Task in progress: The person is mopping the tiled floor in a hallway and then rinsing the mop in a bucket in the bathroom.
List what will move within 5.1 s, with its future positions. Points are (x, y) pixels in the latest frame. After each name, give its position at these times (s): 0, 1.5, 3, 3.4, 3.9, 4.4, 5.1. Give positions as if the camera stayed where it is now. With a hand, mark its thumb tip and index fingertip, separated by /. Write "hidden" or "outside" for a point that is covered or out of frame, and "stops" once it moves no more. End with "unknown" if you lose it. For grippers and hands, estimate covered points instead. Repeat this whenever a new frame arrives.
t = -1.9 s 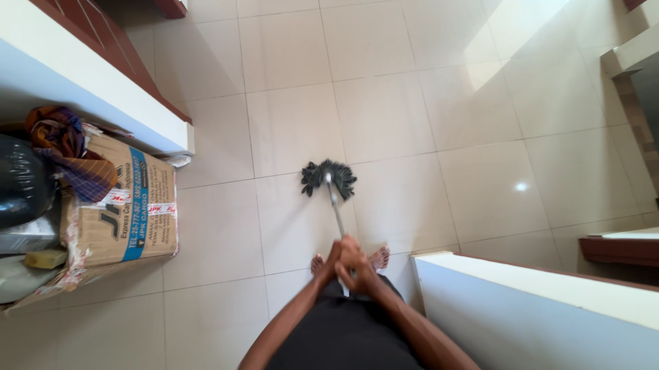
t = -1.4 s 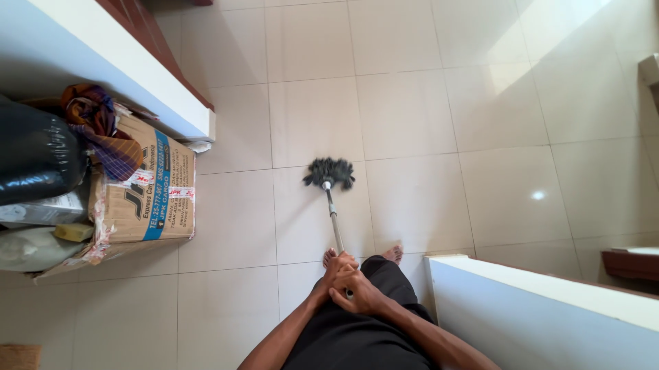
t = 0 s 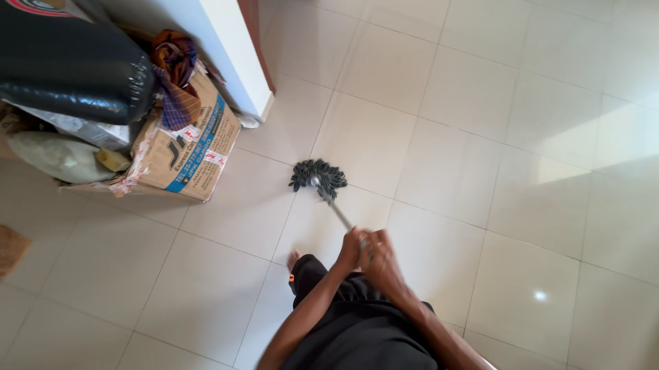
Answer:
dark string mop with metal handle: (332, 202) (236, 153) (211, 186) (203, 214) (217, 208) (247, 191) (264, 194)
left hand: (374, 240)/(372, 241) (255, 194)/(254, 182) (247, 214)/(247, 210) (237, 238)/(231, 234) (242, 236)/(241, 226) (272, 240)/(266, 220) (279, 248)/(278, 226)
right hand: (361, 246)/(356, 237) (273, 218)/(272, 210) (235, 229)/(236, 223) (218, 261)/(219, 244) (236, 268)/(239, 256) (251, 268)/(255, 258) (255, 271)/(261, 253)

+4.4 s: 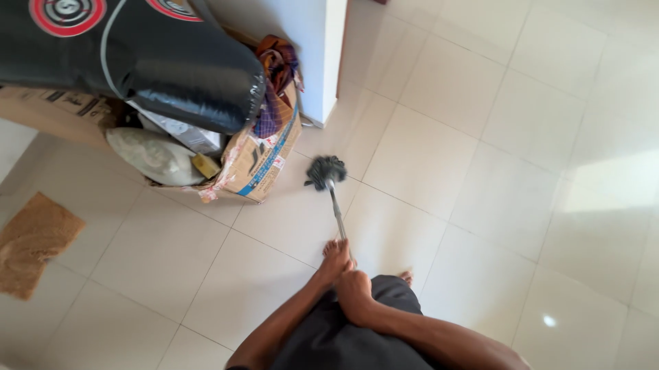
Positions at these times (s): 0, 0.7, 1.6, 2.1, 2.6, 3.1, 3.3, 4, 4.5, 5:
dark string mop with metal handle: (337, 209) (355, 214) (383, 225) (385, 291) (362, 333) outside outside outside outside outside
left hand: (354, 260)/(346, 238) (361, 269)/(361, 246) (341, 347)/(344, 340) outside outside outside outside outside outside outside
right hand: (349, 293)/(351, 282) (354, 297)/(357, 277) (383, 269)/(379, 258) outside outside outside outside outside outside outside

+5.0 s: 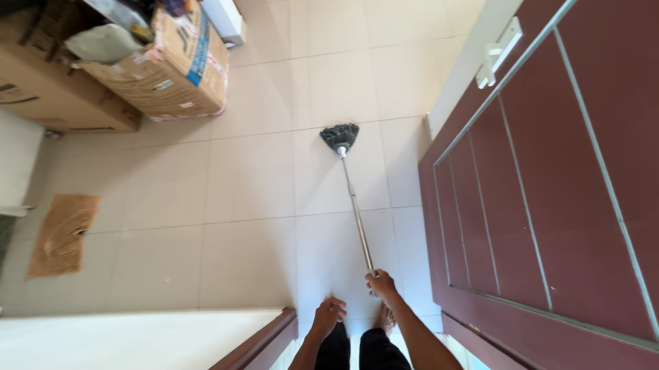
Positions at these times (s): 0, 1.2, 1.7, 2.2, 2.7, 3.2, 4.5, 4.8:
dark string mop with metal handle: (351, 190) (352, 207) (351, 204) (351, 206) (342, 205) (342, 206) (341, 213) (340, 214)
left hand: (336, 306)/(344, 305) (351, 215)/(355, 218) (349, 218)/(356, 220) (353, 224)/(358, 228) (341, 222)/(346, 219) (342, 223)/(347, 222) (346, 232)/(343, 230) (344, 229)/(342, 222)
right hand: (366, 275)/(368, 275) (352, 219)/(357, 219) (353, 212)/(356, 210) (352, 218)/(355, 209) (346, 219)/(341, 211) (345, 219)/(341, 216) (341, 222)/(342, 219) (340, 220)/(338, 211)

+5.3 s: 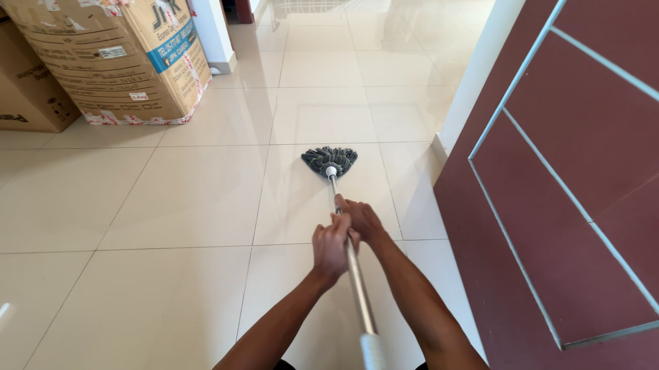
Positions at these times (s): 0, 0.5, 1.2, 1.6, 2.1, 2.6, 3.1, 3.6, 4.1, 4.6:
left hand: (350, 231)/(350, 234) (362, 233)/(358, 234) (358, 229)/(354, 225) (363, 239)/(360, 231) (350, 232)/(346, 222) (342, 236)/(340, 225) (345, 228)/(340, 217) (355, 234)/(354, 221) (361, 237)/(360, 226) (362, 238)/(359, 230)
right hand: (334, 213)/(340, 203) (344, 222)/(340, 202) (352, 233)/(344, 199) (351, 225)/(346, 203) (351, 231)/(349, 208) (353, 234)/(352, 212) (350, 241)/(349, 233) (356, 247)/(353, 236) (357, 248)/(352, 236) (360, 251)/(356, 242)

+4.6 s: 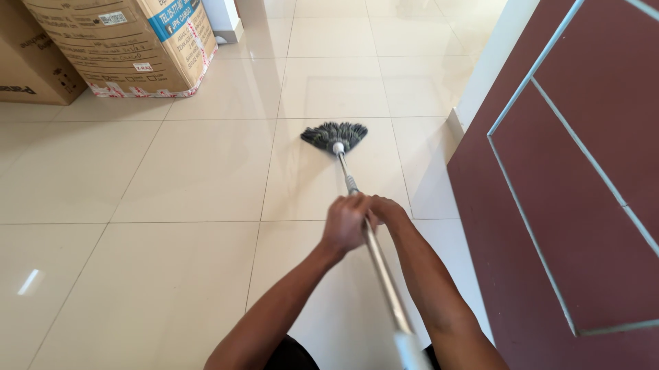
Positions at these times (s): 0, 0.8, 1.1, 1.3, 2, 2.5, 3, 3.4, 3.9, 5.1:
dark string mop with metal handle: (351, 185) (349, 189) (339, 178) (342, 180) (343, 152) (358, 113) (358, 27) outside outside outside
left hand: (372, 217)/(369, 207) (373, 211)/(368, 211) (350, 209)/(348, 200) (353, 209)/(351, 204) (353, 175)/(355, 176) (391, 180)/(390, 177) (395, 93)/(390, 78) outside outside outside
right hand: (370, 229)/(366, 220) (353, 216)/(351, 212) (361, 223)/(360, 217) (366, 224)/(367, 223) (350, 219)/(353, 218) (364, 188)/(367, 185) (396, 66)/(400, 65) outside outside unknown

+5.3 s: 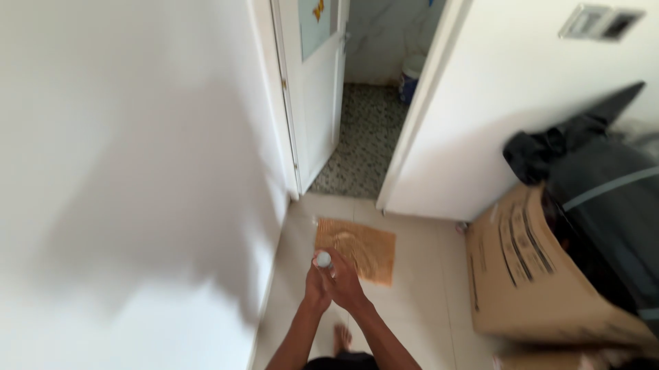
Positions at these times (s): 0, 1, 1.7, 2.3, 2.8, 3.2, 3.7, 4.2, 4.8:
dark string mop with metal handle: (323, 261) (353, 99) (381, 16) (391, 30) (398, 21) (401, 22) (406, 24) (406, 24) (408, 19)
left hand: (318, 255)/(331, 253) (364, 109)/(368, 111) (388, 30)/(389, 33) (387, 50)/(390, 54) (398, 18)/(396, 23) (400, 19)/(400, 23) (406, 23)/(406, 24) (406, 23)/(407, 24) (405, 15)/(405, 18)
right hand: (317, 261)/(318, 253) (353, 76)/(355, 75) (377, 9)/(380, 11) (391, 22)/(390, 19) (418, 17)/(418, 21) (423, 1)/(429, 7) (427, 1)/outside (426, 17)/(427, 20) (409, 95)/(410, 97)

